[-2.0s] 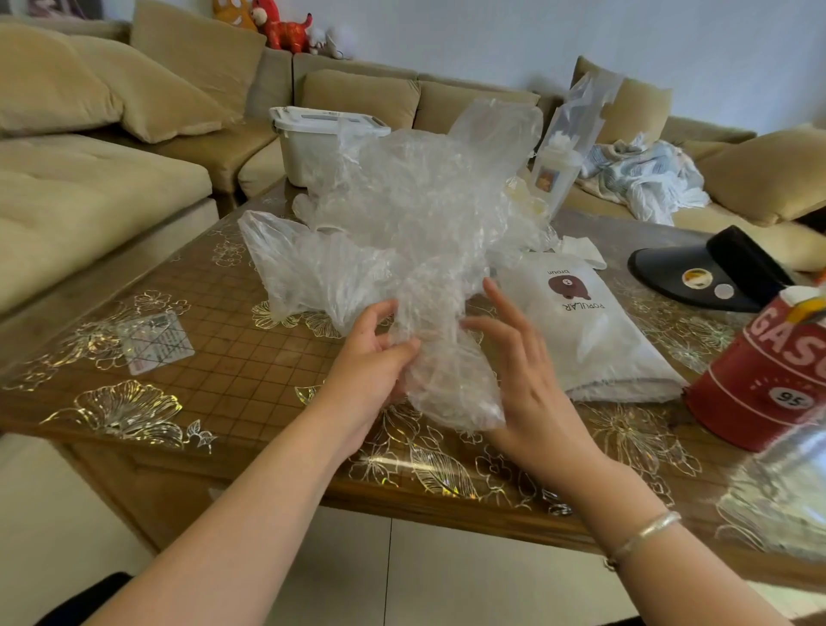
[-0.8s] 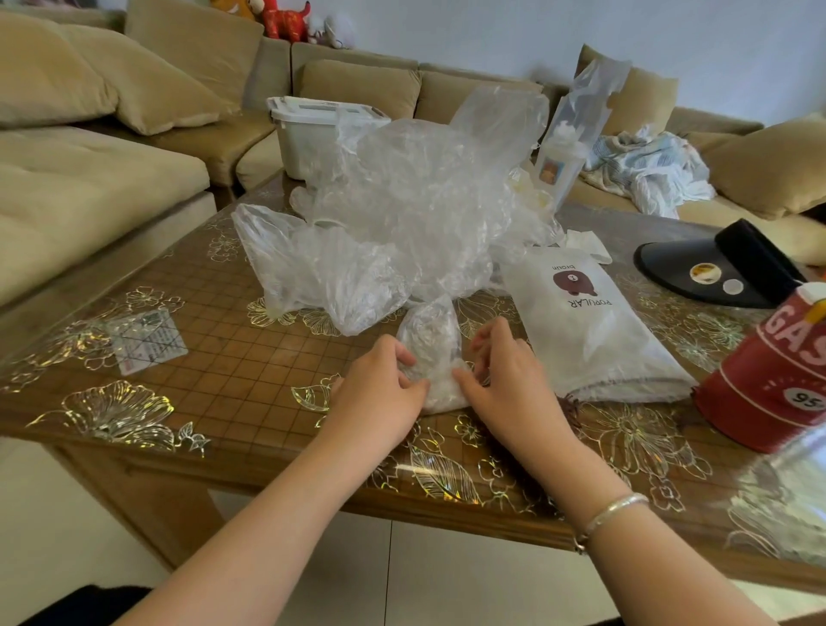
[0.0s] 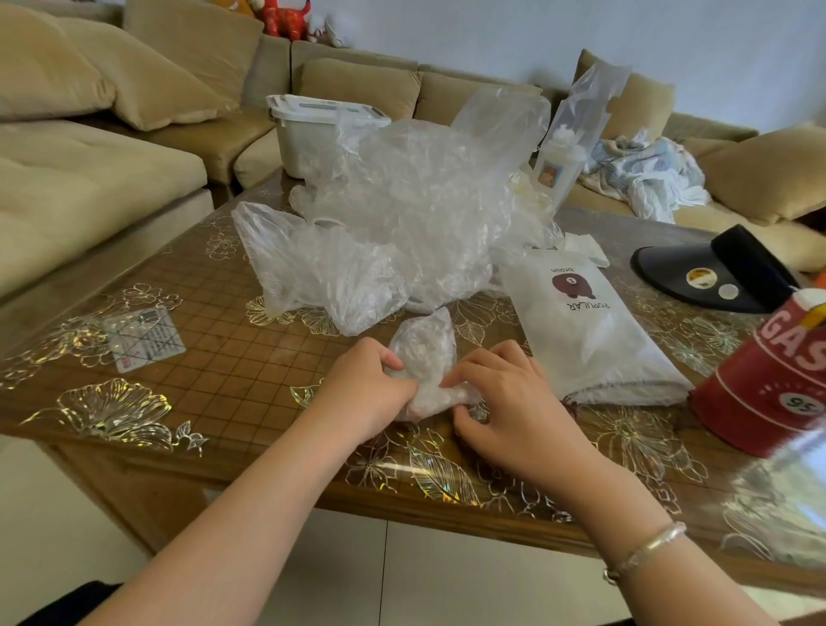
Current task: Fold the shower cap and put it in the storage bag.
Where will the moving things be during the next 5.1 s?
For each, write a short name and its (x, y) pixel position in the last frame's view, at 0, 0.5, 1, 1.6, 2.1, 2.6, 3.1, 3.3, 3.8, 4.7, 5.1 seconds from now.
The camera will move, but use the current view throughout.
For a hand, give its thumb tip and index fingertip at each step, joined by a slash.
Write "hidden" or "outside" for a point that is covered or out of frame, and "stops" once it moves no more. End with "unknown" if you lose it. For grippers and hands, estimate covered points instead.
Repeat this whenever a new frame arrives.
clear plastic shower cap: (427, 365) (435, 382) (429, 375) (482, 363) (633, 366) (599, 368) hidden hidden hidden hidden hidden
clear plastic shower cap: hidden hidden hidden hidden hidden hidden hidden hidden hidden (425, 335) (446, 331)
left hand: (415, 378)/(401, 361) (436, 382)/(415, 403) (418, 354)/(410, 343) (470, 344)/(458, 328) (603, 375)/(594, 386) (584, 358)/(604, 328) (551, 374)/(579, 345) (559, 380)/(581, 346) (423, 343)/(455, 331) (362, 280)/(364, 286) (412, 316)/(408, 317)
right hand: (455, 404)/(442, 392) (455, 377)/(456, 359) (445, 355)/(455, 349) (504, 345)/(521, 319) (676, 376)/(666, 373) (608, 380)/(584, 346) (556, 369)/(543, 373) (601, 382)/(562, 359) (499, 339)/(474, 338) (472, 297)/(473, 274) (498, 304)/(467, 289)

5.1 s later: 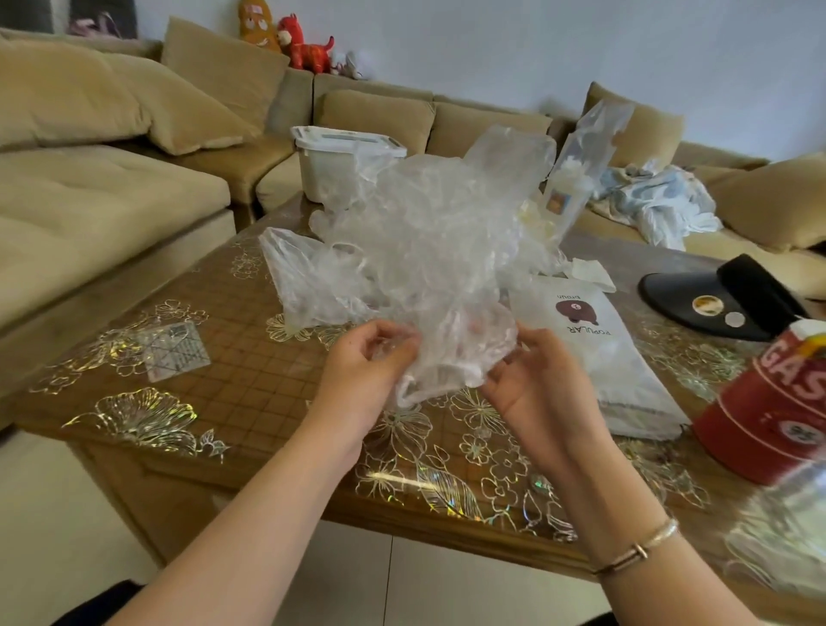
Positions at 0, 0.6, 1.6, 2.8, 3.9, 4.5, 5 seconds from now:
clear plastic shower cap: (454, 351) (441, 348) (439, 388) (424, 393) (420, 385) (405, 388) (430, 411)
left hand: (422, 336)/(419, 337) (354, 318)/(366, 355) (380, 321)/(386, 351) (376, 347)/(362, 311) (367, 347)/(357, 389) (335, 360)/(341, 338) (441, 369)/(431, 367)
right hand: (504, 327)/(474, 313) (508, 329)/(491, 335) (487, 335)/(475, 345) (473, 365)/(491, 351) (468, 358)/(478, 393) (454, 366)/(466, 373) (472, 339)/(457, 351)

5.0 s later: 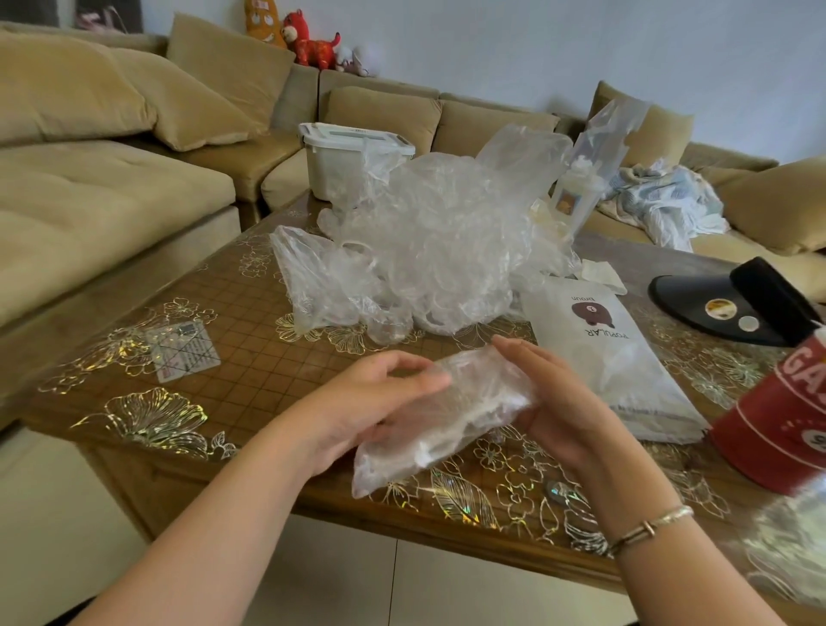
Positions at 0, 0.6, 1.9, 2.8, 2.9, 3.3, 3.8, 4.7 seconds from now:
clear plastic shower cap: (445, 416) (408, 400) (429, 381) (429, 374) (434, 378) (438, 377) (442, 376) (623, 389)
left hand: (458, 373)/(445, 371) (392, 383)/(379, 339) (413, 383)/(409, 366) (433, 351)/(420, 347) (454, 373)/(436, 360) (426, 353)/(436, 318) (439, 375)/(437, 340) (605, 403)/(590, 419)
right hand: (488, 343)/(472, 354) (425, 427)/(420, 372) (447, 383)/(468, 388) (449, 405)/(435, 392) (448, 408)/(438, 389) (452, 364)/(454, 371) (445, 372)/(453, 364) (682, 402)/(652, 400)

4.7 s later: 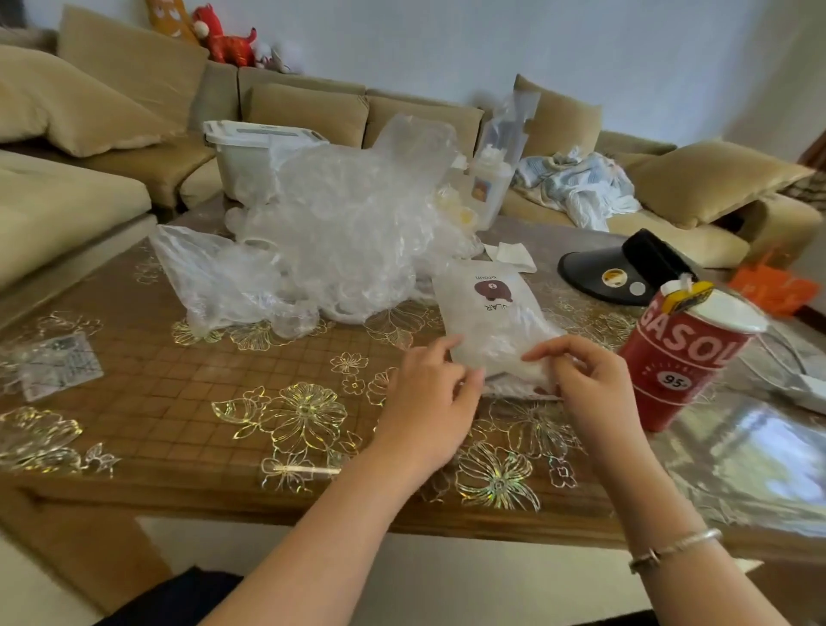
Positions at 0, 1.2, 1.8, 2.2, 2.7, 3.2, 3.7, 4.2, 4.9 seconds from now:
clear plastic shower cap: hidden hidden hidden hidden (346, 337) (359, 337) (291, 362) (324, 366) (330, 377)
left hand: (487, 368)/(483, 385) (472, 384)/(485, 348) (295, 330)/(316, 325) (259, 328)/(276, 318) (320, 322)/(300, 282) (341, 337)/(334, 335) (248, 304)/(282, 320) (243, 303)/(248, 363) (279, 316)/(289, 346)
right hand: (555, 359)/(528, 360) (525, 375)/(490, 370) (361, 310)/(340, 286) (369, 283)/(365, 248) (397, 317)/(381, 288) (395, 321)/(401, 283) (320, 346)/(333, 342) (377, 321)/(368, 342) (375, 350)/(363, 353)

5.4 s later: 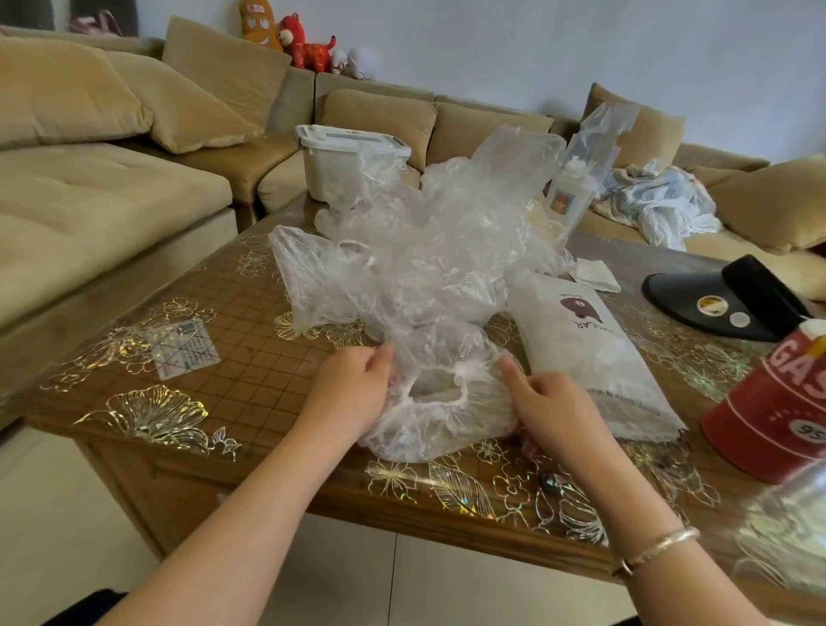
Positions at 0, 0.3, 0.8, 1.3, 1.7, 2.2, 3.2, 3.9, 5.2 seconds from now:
clear plastic shower cap: (439, 395) (451, 422) (472, 424) (476, 426) (469, 403) (459, 405) (471, 435) (473, 380) (471, 375)
left hand: (388, 336)/(384, 379) (407, 345)/(397, 387) (429, 391)/(437, 385) (465, 478)/(456, 413) (434, 419)/(431, 411) (406, 358)/(393, 400) (487, 373)/(481, 358) (447, 379)/(439, 345) (462, 392)/(460, 379)
right hand: (496, 358)/(510, 414) (485, 360)/(486, 357) (512, 374)/(527, 362) (499, 504)/(482, 424) (516, 411)/(508, 429) (513, 378)/(523, 410) (523, 363)/(515, 380) (490, 442)/(480, 378) (481, 397)/(507, 373)

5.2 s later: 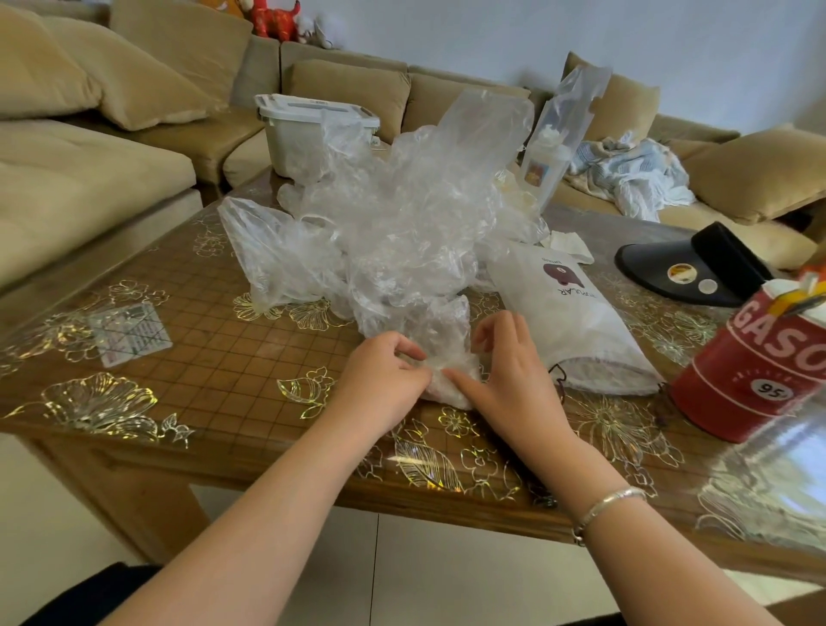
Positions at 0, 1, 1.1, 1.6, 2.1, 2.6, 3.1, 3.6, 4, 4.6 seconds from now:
clear plastic shower cap: (439, 348) (443, 378) (445, 376) (436, 364) (590, 351) (600, 369) hidden hidden hidden hidden
white drawstring storage bag with bear print: (574, 319) (574, 319) (574, 319) (574, 319) (580, 302) (576, 305) (557, 312) (572, 311) stops
left hand: (429, 367)/(428, 353) (441, 347)/(446, 341) (439, 359)/(448, 347) (422, 345)/(414, 330) (570, 331)/(545, 330) (579, 344)/(574, 321) (540, 355)/(563, 354) (581, 369)/(559, 332) (466, 320)/(487, 337) (356, 315)/(352, 282)
right hand: (450, 370)/(475, 345) (447, 369)/(454, 342) (446, 363)/(454, 340) (455, 355)/(460, 345) (613, 358)/(602, 352) (613, 382)/(587, 362) (551, 367)/(548, 370) (609, 382)/(579, 351) (549, 342)/(525, 349) (410, 323)/(393, 285)

